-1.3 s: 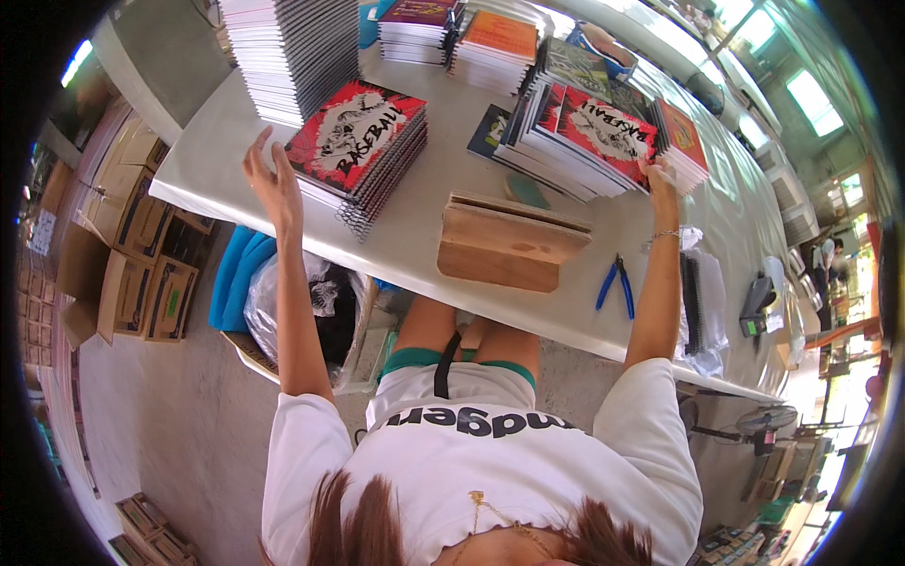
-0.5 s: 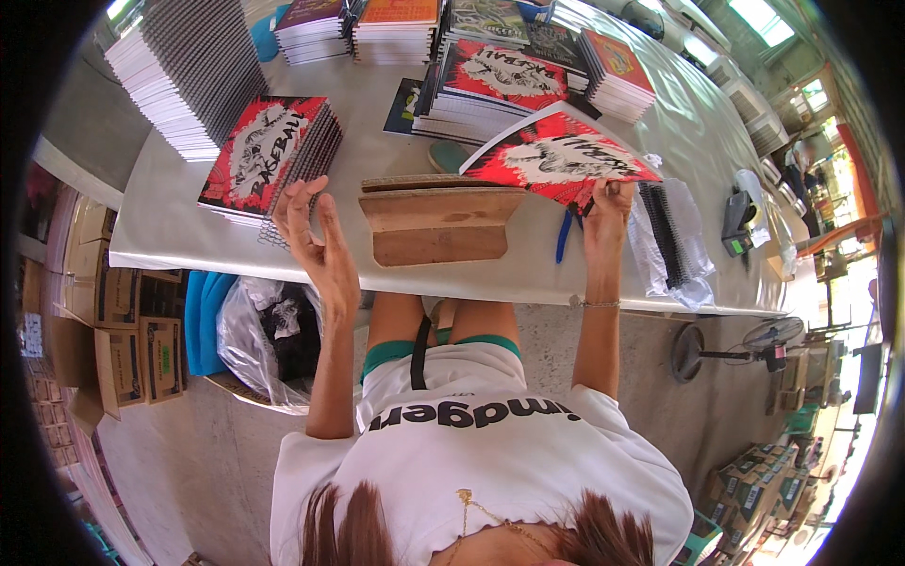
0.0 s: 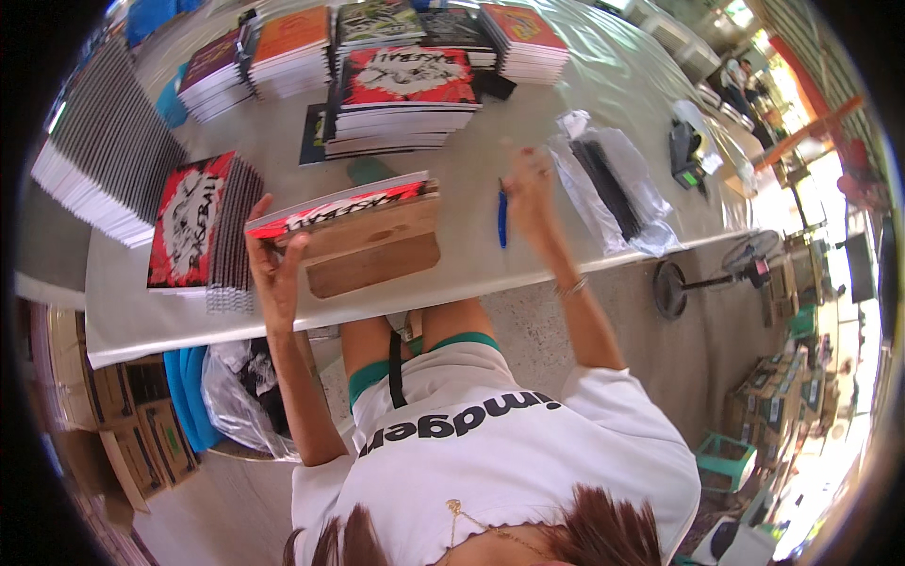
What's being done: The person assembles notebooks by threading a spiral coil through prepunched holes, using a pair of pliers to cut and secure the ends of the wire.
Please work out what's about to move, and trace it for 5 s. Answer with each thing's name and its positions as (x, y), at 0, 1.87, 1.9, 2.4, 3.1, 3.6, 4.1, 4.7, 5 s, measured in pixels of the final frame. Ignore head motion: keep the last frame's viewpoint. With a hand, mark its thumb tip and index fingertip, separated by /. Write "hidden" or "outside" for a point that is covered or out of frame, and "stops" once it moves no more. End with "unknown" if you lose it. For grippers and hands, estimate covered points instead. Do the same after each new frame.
red Baseball notebook: (342, 208) (326, 207) (327, 207) (328, 205) (318, 211) (310, 213) (314, 208) (348, 208) (346, 208)
black spiral coil: hidden (490, 180) (493, 181) (480, 188) (480, 246) (475, 245) (498, 236) (479, 246) (466, 241)
teal rubber pad: (371, 171) (371, 171) (371, 171) (371, 171) (371, 171) (384, 183) (443, 183) (450, 193) (422, 187)
wooden binding stand: (368, 248) (343, 244) (344, 244) (347, 242) (347, 249) (345, 253) (348, 254) (355, 253) (356, 253)
left hand: (301, 236)/(264, 200) (432, 204)/(398, 193) (430, 205)/(398, 193) (430, 203)/(407, 190) (424, 237)/(424, 212) (420, 240)/(422, 215) (436, 231)/(424, 212) (410, 229)/(380, 208) (403, 233)/(383, 215)
right hand: (511, 185)/(507, 144) (462, 187)/(453, 166) (462, 188)/(453, 166) (451, 199)/(443, 182) (440, 191)/(436, 200) (406, 215)/(361, 200) (454, 179)/(422, 171) (456, 198)/(413, 178) (436, 224)/(400, 190)

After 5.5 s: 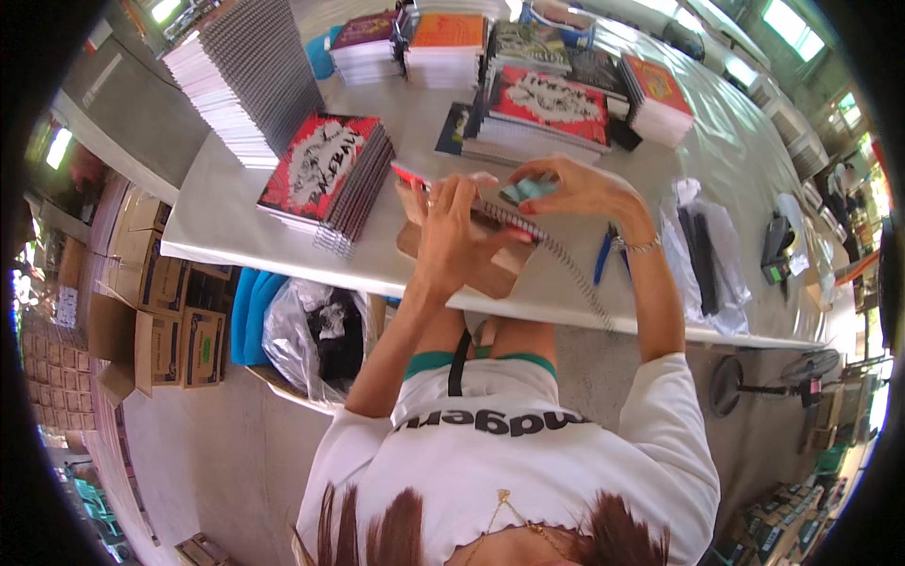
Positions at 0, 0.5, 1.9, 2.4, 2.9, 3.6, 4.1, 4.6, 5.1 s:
black spiral coil: (554, 249) (548, 239) (538, 215) (525, 212) (516, 205) (501, 191) (492, 190) (500, 189) (501, 187)
teal rubber pad: (527, 190) (517, 191) (499, 177) (476, 156) (465, 152) (489, 145) (482, 156) (465, 157) (449, 157)
left hand: (513, 242)/(493, 192) (500, 226)/(472, 171) (467, 193)/(427, 147) (460, 190)/(420, 144) (458, 190)/(420, 147) (453, 183)/(416, 141) (434, 174)/(411, 142) (424, 173)/(414, 141) (427, 171)/(418, 139)
right hand: (532, 229)/(511, 193) (511, 202)/(497, 183) (492, 181)/(492, 180) (489, 153)/(474, 154) (476, 156)/(468, 136) (505, 171)/(500, 156) (498, 171)/(491, 154) (489, 178)/(478, 163) (477, 166)/(468, 144)

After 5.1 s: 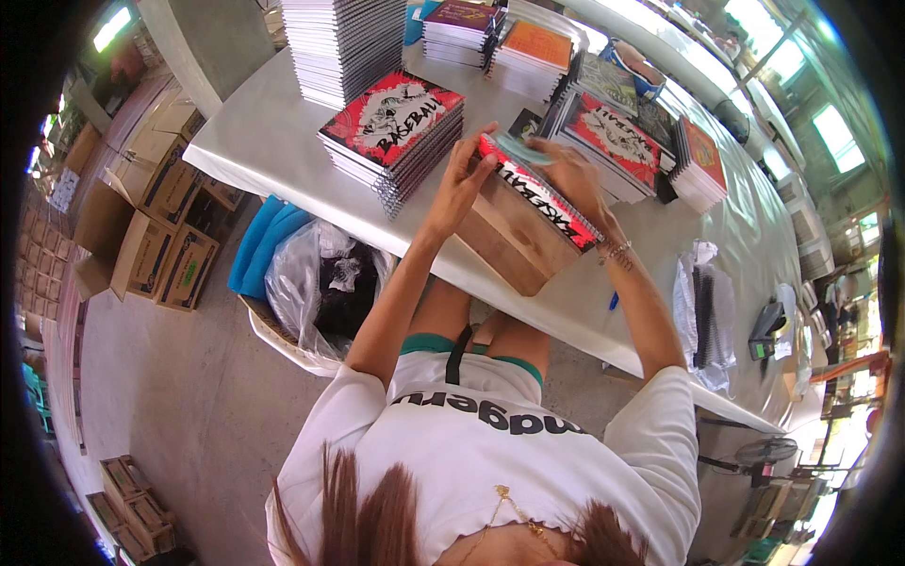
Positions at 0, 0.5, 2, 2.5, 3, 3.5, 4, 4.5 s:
red Baseball notebook: (537, 195) (535, 194) (559, 222) (557, 218) (439, 78) (395, 110) (402, 113) (402, 113)
red Baseball notebook: (615, 139) (615, 139) (615, 139) (615, 139) (615, 139) (615, 139) (625, 144) (679, 227)
black spiral coil: (553, 194) (550, 190) (570, 216) (570, 212) (471, 130) (426, 133) stops
teal rubber pad: (520, 151) (518, 147) (593, 212) stops
blue-handled pliers: (614, 300) (614, 300) (516, 233) (574, 258) (637, 279) (651, 286) stops
wooden binding stand: (520, 242) (519, 242) (551, 230) stops
left hand: (495, 158)/(493, 127) (493, 156)/(493, 126) (492, 209)/(508, 193) (492, 206)/(510, 185) (356, 78)/(358, 73) (324, 113)/(317, 113) (322, 120)/(312, 108) (433, 177)/(437, 165)
right hand: (537, 169)/(535, 147) (537, 167)/(532, 144) (494, 261)/(512, 217) (553, 285)/(569, 252) (625, 286)/(634, 272) (646, 238)/(654, 229) (651, 171)/(652, 172) (671, 256)/(682, 246)

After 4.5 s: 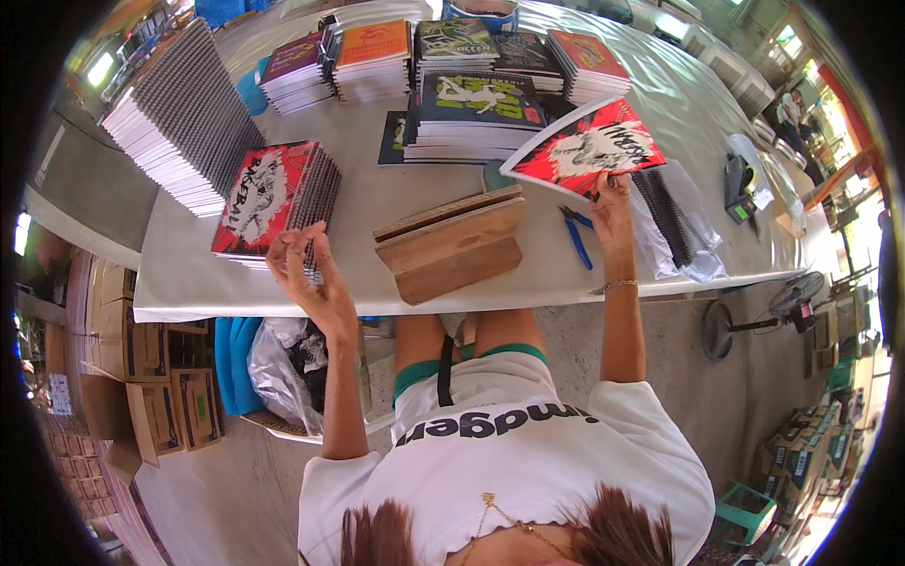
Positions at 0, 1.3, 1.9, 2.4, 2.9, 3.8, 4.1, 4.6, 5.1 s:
red Baseball notebook: (587, 150) (411, 205) (414, 201) (411, 199) (405, 197) (392, 200) (390, 201) (412, 206) (415, 205)
black spiral coil: hidden hidden (613, 181) (538, 203) (530, 207) (536, 232) (546, 236) (543, 223) (539, 220)
teal rubber pad: (496, 175) (496, 175) (496, 175) (496, 175) (496, 175) (505, 188) (511, 183) (520, 199) (512, 210)
wooden binding stand: (451, 245) (451, 245) (451, 245) (411, 234) (410, 236) (411, 246) (408, 250) (417, 254) (417, 254)
left hand: (321, 240)/(318, 228) (377, 217)/(333, 185) (510, 219)/(480, 180) (499, 209)/(475, 195) (501, 215)/(477, 194) (496, 230)/(492, 210) (500, 229)/(496, 207) (478, 220)/(442, 199) (481, 222)/(449, 202)
right hand: (600, 177)/(607, 160) (678, 185)/(675, 175) (590, 181)/(580, 170) (523, 213)/(517, 190) (521, 215)/(513, 199) (510, 218)/(486, 192) (509, 205)/(492, 183) (568, 182)/(494, 180) (509, 194)/(484, 198)

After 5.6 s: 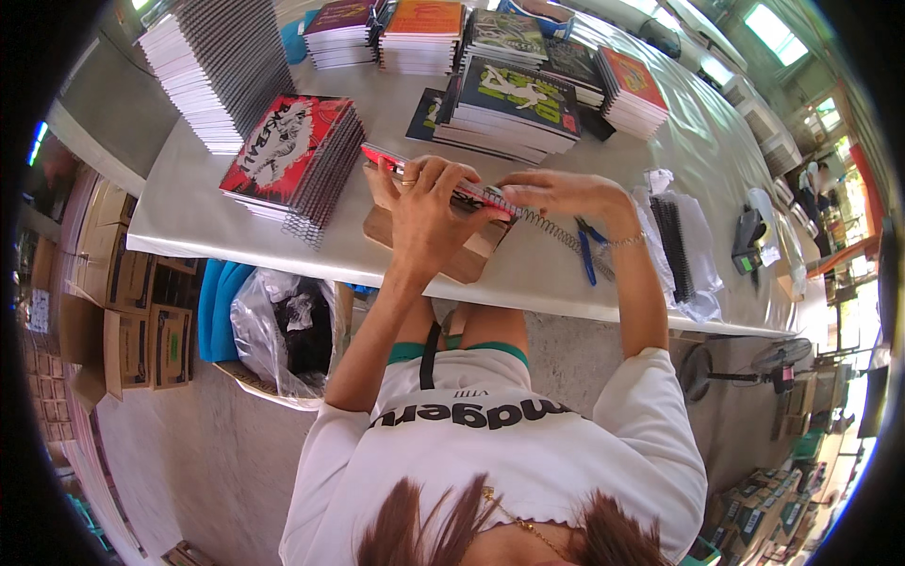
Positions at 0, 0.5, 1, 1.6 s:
black spiral coil: (549, 226) (549, 234) (543, 228) (522, 226)
teal rubber pad: (498, 192) (524, 190) (503, 182) (497, 200)
left hand: (498, 215)/(473, 182) (503, 215)/(479, 178) (501, 217)/(478, 170) (493, 220)/(460, 147)
right hand: (504, 195)/(501, 191) (532, 185)/(501, 169) (518, 207)/(496, 176) (518, 215)/(482, 188)

